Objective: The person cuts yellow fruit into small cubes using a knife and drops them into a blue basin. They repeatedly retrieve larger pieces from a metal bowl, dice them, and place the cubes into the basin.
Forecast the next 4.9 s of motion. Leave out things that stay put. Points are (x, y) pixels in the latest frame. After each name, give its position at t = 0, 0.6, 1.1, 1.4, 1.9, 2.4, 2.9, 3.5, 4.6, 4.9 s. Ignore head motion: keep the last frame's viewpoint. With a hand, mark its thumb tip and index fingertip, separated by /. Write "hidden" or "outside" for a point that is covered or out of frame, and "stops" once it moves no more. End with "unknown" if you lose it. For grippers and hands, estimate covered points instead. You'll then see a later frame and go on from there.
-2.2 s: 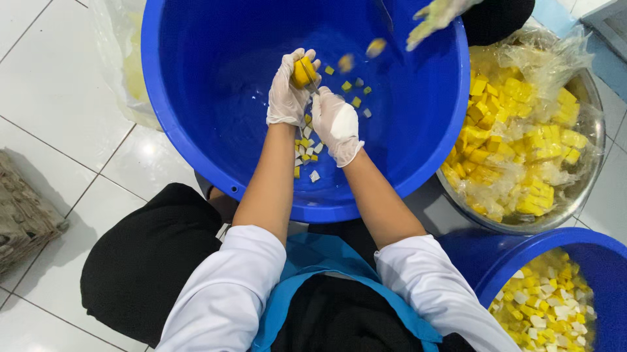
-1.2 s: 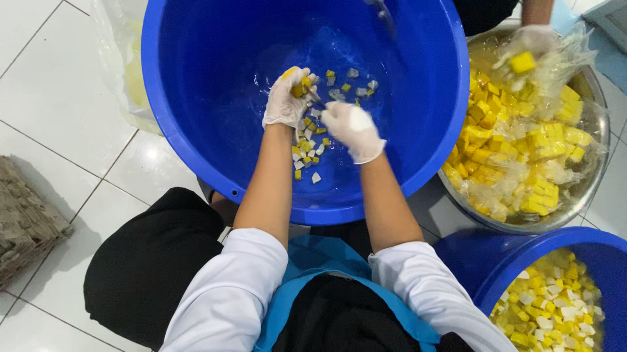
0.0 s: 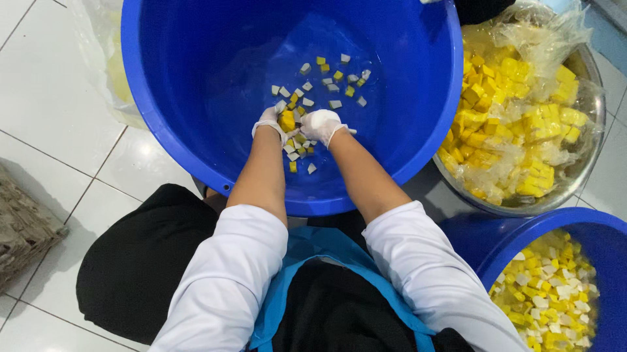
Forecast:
kitchen knife: (300, 119) (404, 124) (487, 127) (464, 113) (386, 63) (314, 77) (307, 80) (306, 84) (325, 91) (314, 102)
yellow fruit chunk: hidden hidden hidden hidden (363, 86) (292, 72) (296, 67) (299, 64) (306, 85) (300, 99)
left hand: (281, 103)/(288, 105) (264, 96)/(266, 100) (302, 78)/(287, 71) (307, 77)/(288, 69) (308, 48)/(345, 67) (275, 59)/(291, 57) (274, 58)/(293, 50) (297, 59)/(299, 48) (283, 55)/(310, 74) (300, 79)/(301, 83)
right hand: (305, 129)/(307, 129) (351, 85)/(351, 84) (465, 137)/(489, 124) (483, 133)/(503, 127) (369, 94)/(361, 73) (319, 89)/(321, 88) (311, 92)/(315, 88) (307, 95)/(312, 93) (326, 96)/(327, 90) (315, 109)/(318, 109)

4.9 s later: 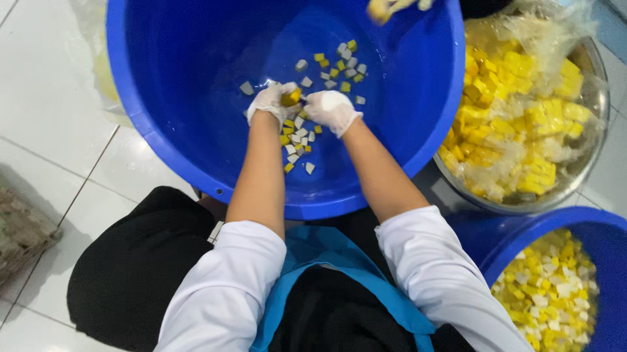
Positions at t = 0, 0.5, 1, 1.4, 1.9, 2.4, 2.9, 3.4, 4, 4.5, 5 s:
kitchen knife: (305, 99) hidden hidden hidden hidden hidden (332, 62) (342, 65) (312, 76) (314, 80) (335, 79)
pair of yellow fruit chunks: hidden hidden hidden hidden (461, 126) (342, 70) (308, 85) (308, 82) (296, 73) (300, 77) (294, 77)
left hand: (289, 77)/(292, 80) (279, 80)/(268, 79) (290, 72)/(272, 70) (293, 74)/(275, 71) (297, 71)/(281, 71) (295, 53)/(330, 59) (301, 78)/(318, 58) (302, 72)/(316, 56) (287, 64)/(299, 45) (293, 66)/(301, 51) (286, 62)/(291, 60)
right hand: (306, 107)/(309, 106) (456, 74)/(458, 82) (446, 112)/(454, 124) (431, 121)/(449, 115) (470, 119)/(465, 122) (330, 73)/(339, 57) (317, 86)/(312, 68) (329, 66)/(336, 54) (314, 84)/(316, 85) (316, 87)/(320, 90) (345, 87)/(342, 84)

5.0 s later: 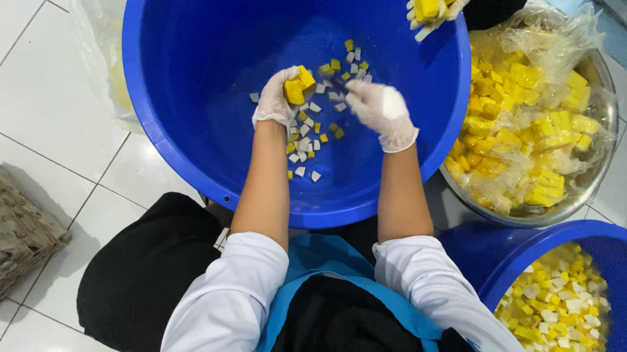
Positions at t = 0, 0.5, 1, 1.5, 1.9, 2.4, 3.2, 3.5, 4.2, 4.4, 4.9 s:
kitchen knife: (340, 87) (334, 88) (333, 91) (324, 100) (314, 102) (295, 91) (302, 101) (322, 93) (311, 102) (306, 107) (405, 105)
pair of yellow fruit chunks: (299, 85) (301, 92) (302, 95) (299, 102) (291, 107) (281, 86) (287, 91) (287, 94) (295, 104) (290, 104) (271, 99)
left hand: (292, 70)/(296, 68) (294, 66)/(306, 75) (295, 71)/(301, 76) (293, 81)/(297, 85) (277, 99)/(285, 96) (257, 71)/(281, 72) (295, 87)/(293, 84) (270, 68)/(290, 78) (279, 72)/(306, 93) (291, 84)/(294, 91) (265, 86)/(269, 87)
right hand: (350, 95)/(347, 91) (340, 91)/(330, 82) (337, 95)/(331, 86) (325, 103)/(324, 98) (316, 110)/(320, 111) (300, 99)/(302, 96) (303, 109)/(308, 108) (326, 96)/(324, 92) (317, 109)/(315, 105) (313, 110)/(311, 110) (333, 92)/(336, 90)

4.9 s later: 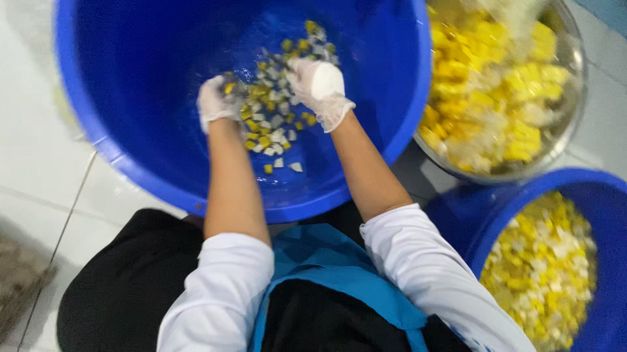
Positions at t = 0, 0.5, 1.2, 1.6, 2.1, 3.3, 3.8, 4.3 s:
kitchen knife: (374, 73) (465, 57) (475, 53) (485, 50) (250, 59) (297, 32) (278, 61) (276, 71)
pair of yellow fruit chunks: hidden hidden hidden (469, 48) (249, 80) (258, 62) (259, 67) (258, 75)
left hand: (220, 76)/(224, 76) (250, 64)/(239, 57) (263, 66)/(254, 58) (259, 46)/(280, 57) (229, 48)/(257, 33) (244, 52)/(255, 33) (247, 50)/(262, 35) (247, 61)/(259, 45)
right hand: (289, 73)/(293, 70) (451, 68)/(461, 62) (430, 78)/(439, 63) (467, 54)/(465, 40) (248, 101)/(243, 52) (295, 46)/(291, 34) (284, 68)/(291, 74) (283, 81)/(289, 83)

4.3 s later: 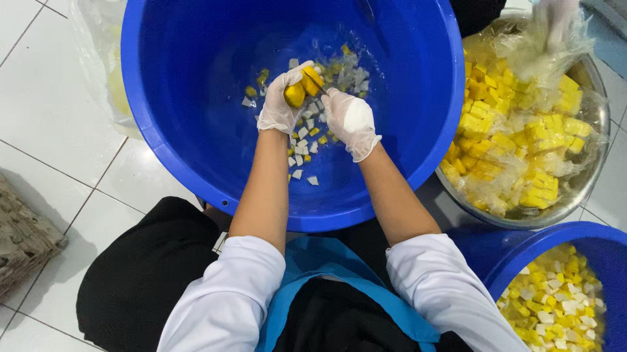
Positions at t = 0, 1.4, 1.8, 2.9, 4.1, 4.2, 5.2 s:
kitchen knife: (320, 87) (338, 83) (336, 86) (321, 102) (434, 82) (434, 79) (395, 37)
yellow fruit chunk: hidden hidden hidden hidden (436, 61) (433, 63) (381, 60)
left hand: (297, 73)/(309, 61) (301, 71)/(311, 63) (302, 73)/(313, 62) (296, 83)/(297, 79) (356, 125)/(357, 121) (356, 128)/(359, 118) (348, 84)/(355, 89)
right hand: (325, 97)/(329, 100) (338, 86)/(338, 81) (340, 90)/(337, 83) (327, 111)/(329, 108) (441, 56)/(432, 56) (437, 58)/(430, 57) (369, 68)/(377, 48)

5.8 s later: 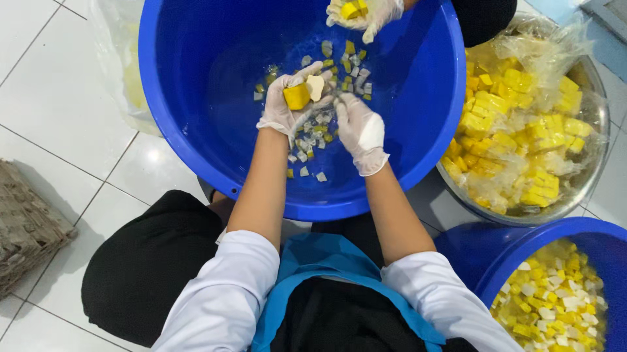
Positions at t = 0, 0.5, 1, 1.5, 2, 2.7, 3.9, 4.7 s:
kitchen knife: (335, 96) (320, 104) (317, 106) (327, 101) (330, 90) (315, 96) (331, 101) (328, 126)
yellow fruit chunk: (297, 96) (287, 102) (289, 103) (288, 94) (296, 85) (308, 86) (316, 99) hidden
white fruit chunk: (315, 87) (308, 97) (309, 99) hidden hidden hidden hidden hidden
left hand: (294, 81)/(317, 67) (292, 87)/(313, 79) (291, 87)/(313, 82) (280, 74)/(283, 77) (285, 72)/(292, 72) (295, 73)/(306, 68) (295, 59)/(325, 86) (294, 119)/(293, 119)
right hand: (338, 98)/(338, 91) (327, 112)/(327, 109) (323, 114)/(324, 113) (329, 117)/(327, 114) (326, 110)/(327, 90) (320, 109)/(321, 109) (339, 108)/(337, 105) (335, 135)/(334, 135)

